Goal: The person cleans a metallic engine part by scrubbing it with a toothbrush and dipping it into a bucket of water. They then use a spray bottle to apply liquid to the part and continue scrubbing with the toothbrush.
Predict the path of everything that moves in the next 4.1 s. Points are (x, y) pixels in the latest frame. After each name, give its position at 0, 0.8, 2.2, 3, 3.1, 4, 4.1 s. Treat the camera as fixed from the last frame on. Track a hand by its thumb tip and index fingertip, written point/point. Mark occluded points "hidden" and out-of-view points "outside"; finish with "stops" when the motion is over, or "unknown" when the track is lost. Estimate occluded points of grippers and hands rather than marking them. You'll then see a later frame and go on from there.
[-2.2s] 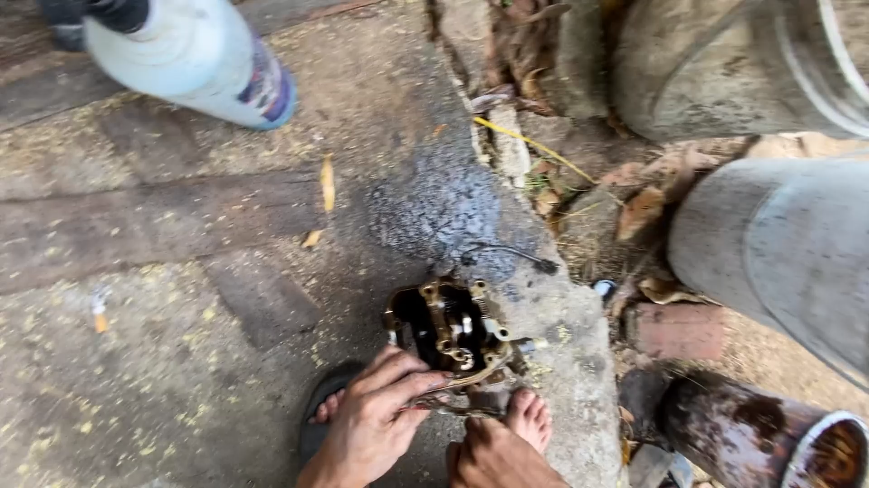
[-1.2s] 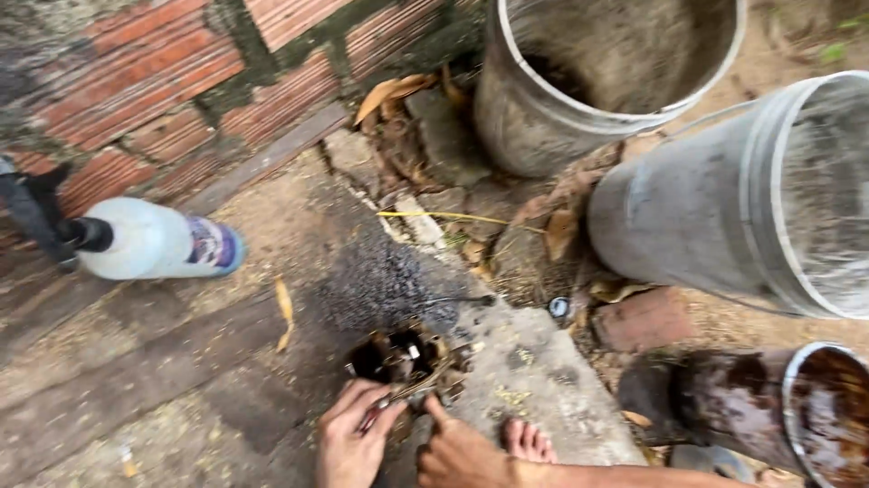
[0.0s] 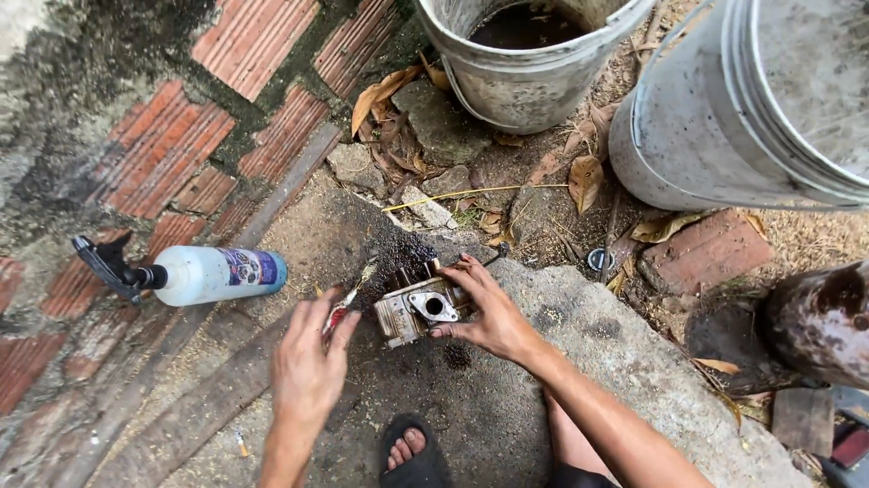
metal engine cylinder head: (420, 306) (419, 308) (422, 343) (420, 353) stops
red and white toothbrush: (348, 298) (372, 323) (351, 334) (355, 367) (335, 359) (384, 310) (387, 315)
left hand: (356, 322)/(338, 292) (330, 372)/(360, 333) (337, 355)/(348, 341) (341, 373)/(358, 360) (319, 372)/(334, 362) (382, 298)/(389, 291) (393, 303)/(400, 294)
right hand: (437, 337)/(442, 271) (441, 336)/(442, 272) (450, 368)/(443, 308) (450, 381)/(447, 327) (449, 383)/(454, 328) (465, 380)/(462, 328) (463, 380)/(461, 330)

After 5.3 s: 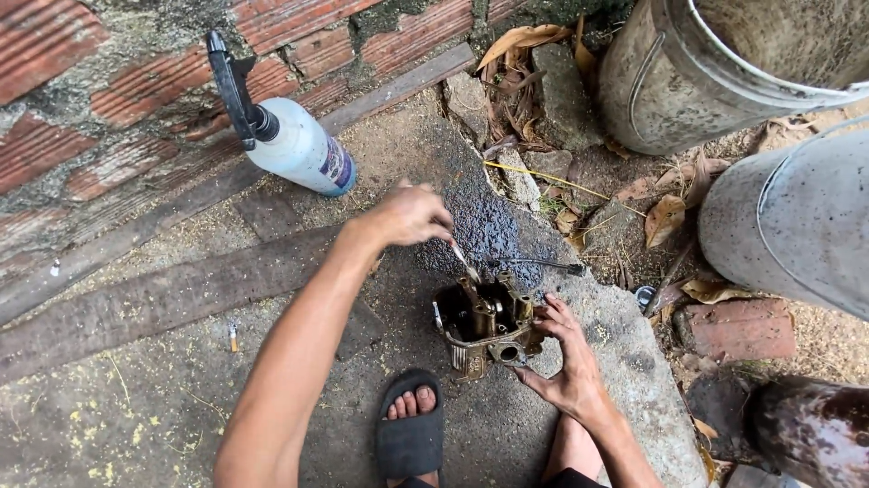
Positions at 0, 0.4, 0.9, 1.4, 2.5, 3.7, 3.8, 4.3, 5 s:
metal engine cylinder head: (486, 323) (496, 328) (528, 331) (526, 333) (739, 202) (701, 103) (678, 121) (654, 145) (683, 126)
red and white toothbrush: (460, 256) (470, 253) (500, 263) (525, 268) (273, 268) hidden hidden hidden hidden
dirty stained white bucket: (733, 75) (733, 75) (733, 75) (733, 75) (733, 75) (785, 121) (787, 126) (776, 143) (787, 134)
left hand: (459, 249)/(459, 240) (462, 244)/(463, 237) (493, 251)/(497, 246) (505, 254)/(508, 247) (428, 300)/(403, 252) (641, 115)/(633, 77) (645, 111)/(639, 72) (630, 143)/(618, 109) (639, 130)/(630, 93)
right hand: (517, 367)/(540, 324) (530, 370)/(554, 321) (565, 371)/(583, 322) (562, 372)/(579, 327) (752, 269)/(793, 173) (657, 145)/(675, 118) (659, 166)/(649, 146) (703, 109)/(707, 137) (736, 74)/(756, 68)

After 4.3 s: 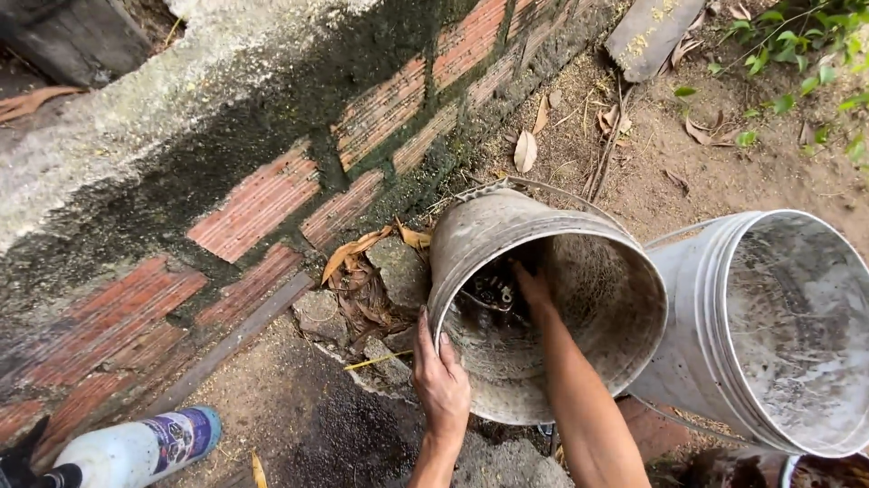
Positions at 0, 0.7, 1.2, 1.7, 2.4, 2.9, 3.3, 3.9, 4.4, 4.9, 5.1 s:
metal engine cylinder head: (494, 287) (500, 278) (497, 294) (497, 270) (505, 278) (508, 274) (500, 272) (517, 229) (500, 277) stops
dirty stained white bucket: (547, 306) (549, 300) (551, 310) (551, 298) (548, 302) (549, 303) (551, 297) (550, 286) (553, 289) (552, 292) (550, 296)
left hand: (441, 338)/(421, 312) (442, 327)/(422, 301) (443, 336)/(423, 311) (441, 328)/(425, 301) (443, 339)/(423, 314) (438, 325)/(422, 300) (440, 319)/(427, 290) (440, 305)/(428, 276) (441, 307)/(431, 278) (440, 313)/(428, 287) (441, 316)/(423, 292)
right hand: (513, 256)/(533, 266) (515, 236)/(531, 223) (514, 276)/(507, 271) (471, 302)/(486, 262) (505, 269)/(535, 255) (521, 267)/(532, 273) (507, 262)/(545, 257) (517, 250)/(500, 210) (491, 312)/(482, 299) (508, 259)/(525, 267) (506, 267)/(524, 270)

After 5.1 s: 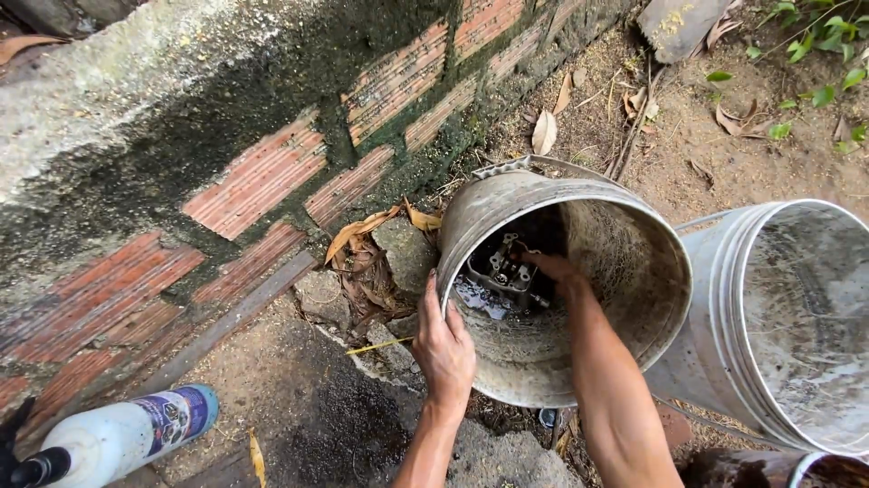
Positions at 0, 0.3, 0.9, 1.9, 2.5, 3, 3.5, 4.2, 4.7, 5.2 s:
metal engine cylinder head: (505, 268) (499, 274) (506, 252) (502, 281) (507, 286) (503, 287) (495, 286) (519, 237) (508, 250) (524, 251)
dirty stained white bucket: (563, 287) (563, 290) (562, 264) (560, 295) (559, 293) (558, 295) (561, 296) (564, 276) (561, 287) (565, 287)
left hand: (447, 304)/(429, 278) (447, 309)/(432, 280) (448, 281)/(435, 251) (441, 327)/(423, 302) (438, 326)/(420, 303) (436, 325)/(418, 303) (437, 322)/(420, 299) (445, 295)/(432, 267) (442, 308)/(429, 280) (443, 298)/(430, 268)
right hand: (515, 252)/(533, 255) (509, 259)/(535, 230) (499, 211)/(503, 190) (515, 257)/(521, 236) (530, 229)/(541, 220) (519, 248)/(522, 250) (508, 254)/(519, 270) (527, 237)/(550, 237) (517, 244)/(537, 251) (515, 251)/(553, 214)

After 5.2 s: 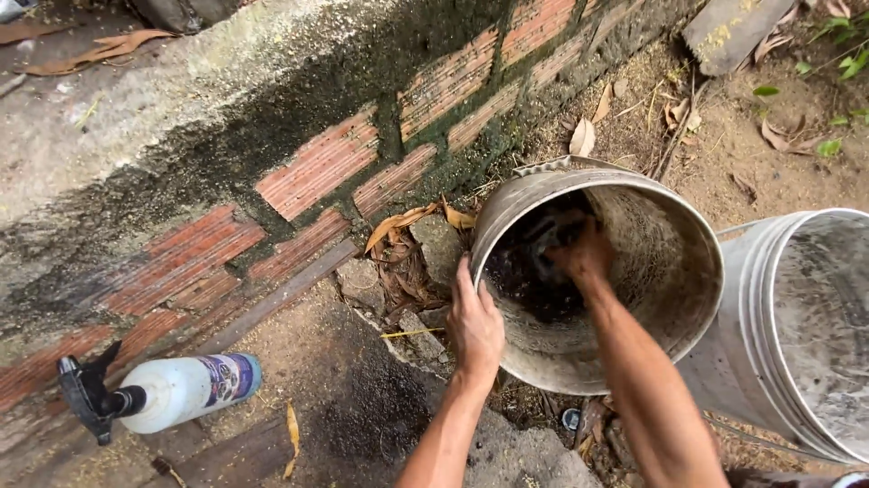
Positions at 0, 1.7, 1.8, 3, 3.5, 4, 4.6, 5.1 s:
metal engine cylinder head: (554, 247) (592, 181) (589, 185) (416, 400) (457, 427) (486, 436) (481, 433) (478, 446)
red and white toothbrush: hidden outside outside outside outside (390, 485) (449, 474) outside
dirty stained white bucket: (595, 279) (550, 173) stops
right hand: (545, 246)/(586, 213) (600, 182)/(609, 184) (609, 179)/(605, 195) (465, 414)/(411, 382) (506, 438)/(469, 460) outside/(515, 460) (507, 441)/(537, 401) (499, 463)/(536, 421)

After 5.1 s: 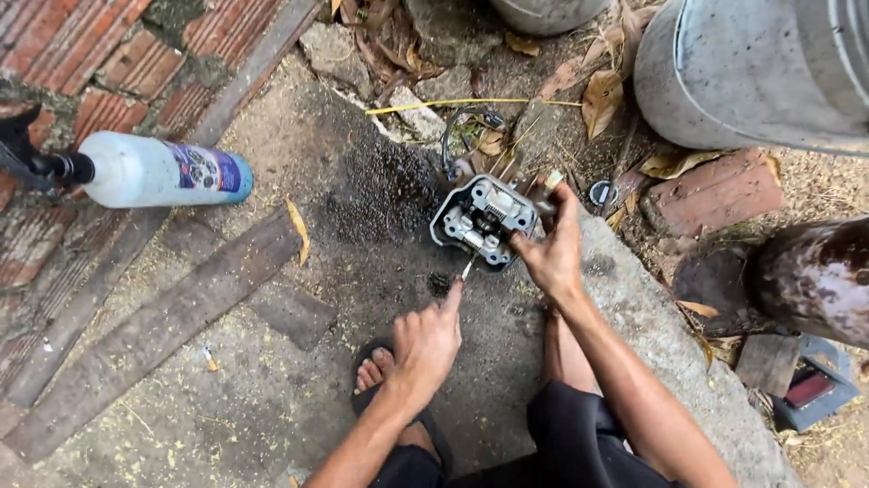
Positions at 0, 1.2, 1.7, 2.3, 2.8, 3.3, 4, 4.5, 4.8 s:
metal engine cylinder head: (485, 221) (475, 232) (476, 234) (465, 199) (445, 191) (446, 192) (466, 221) (471, 213) (467, 208)
red and white toothbrush: (466, 271) (459, 282) (447, 278) (402, 222) (354, 202) (386, 221) (355, 249) (407, 247) (426, 234)
left hand: (451, 317)/(459, 288) (443, 298)/(457, 290) (432, 299)/(446, 293) (376, 239)/(375, 238) (324, 221)/(339, 210) (361, 238)/(361, 243) (337, 282)/(339, 280) (391, 296)/(393, 271) (415, 290)/(416, 247)
right hand: (508, 234)/(549, 186) (490, 247)/(540, 199) (494, 246)/(541, 198) (478, 198)/(516, 151) (459, 189)/(476, 134) (463, 189)/(482, 134) (489, 210)/(480, 159) (499, 196)/(493, 143) (468, 245)/(499, 178)

